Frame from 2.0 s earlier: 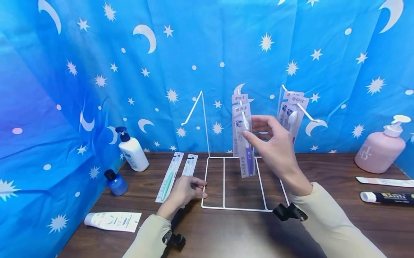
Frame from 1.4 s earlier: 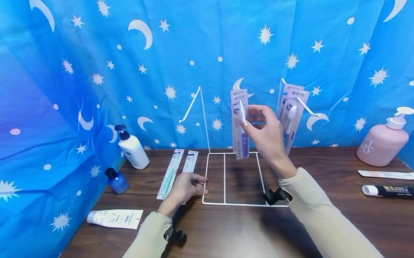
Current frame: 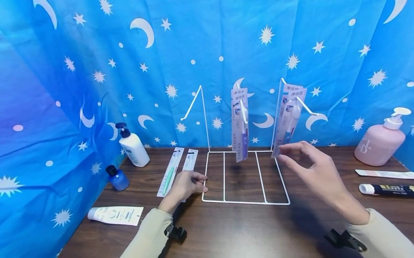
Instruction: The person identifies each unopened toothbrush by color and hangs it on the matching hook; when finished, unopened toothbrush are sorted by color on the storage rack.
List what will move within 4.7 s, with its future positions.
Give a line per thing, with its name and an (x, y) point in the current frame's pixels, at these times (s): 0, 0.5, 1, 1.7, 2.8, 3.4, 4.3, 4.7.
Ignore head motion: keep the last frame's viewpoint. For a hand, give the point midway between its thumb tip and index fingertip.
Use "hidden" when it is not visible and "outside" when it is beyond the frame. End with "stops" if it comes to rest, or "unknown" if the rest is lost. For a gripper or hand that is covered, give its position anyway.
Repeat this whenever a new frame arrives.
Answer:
left hand: (210, 183) (209, 183) (210, 183) (209, 182) (191, 154) (194, 157) (194, 153) (195, 147)
right hand: (282, 154) (289, 163) (289, 176) (284, 187) stops

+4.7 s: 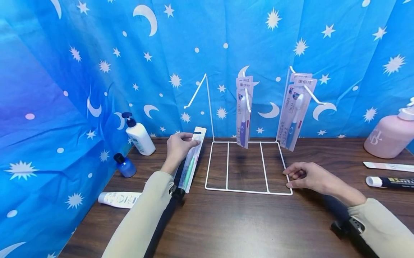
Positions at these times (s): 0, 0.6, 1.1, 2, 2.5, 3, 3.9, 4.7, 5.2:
packaged green toothbrush: (192, 160) (208, 153) (203, 148) (195, 141) (200, 133) (202, 125) (203, 115) stops
left hand: (199, 138) (211, 131) (197, 127) (187, 121) (194, 115) (198, 108) (200, 100) (192, 116) (182, 133)

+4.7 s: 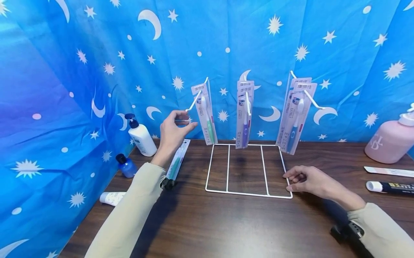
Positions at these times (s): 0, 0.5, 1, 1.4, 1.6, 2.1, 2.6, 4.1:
packaged green toothbrush: (177, 162) (177, 162) (179, 160) (183, 159) (183, 159) (185, 155) (192, 148) hidden
left hand: (194, 118) (184, 134) (186, 145) (185, 148) (185, 149) (183, 137) (183, 128) (188, 123)

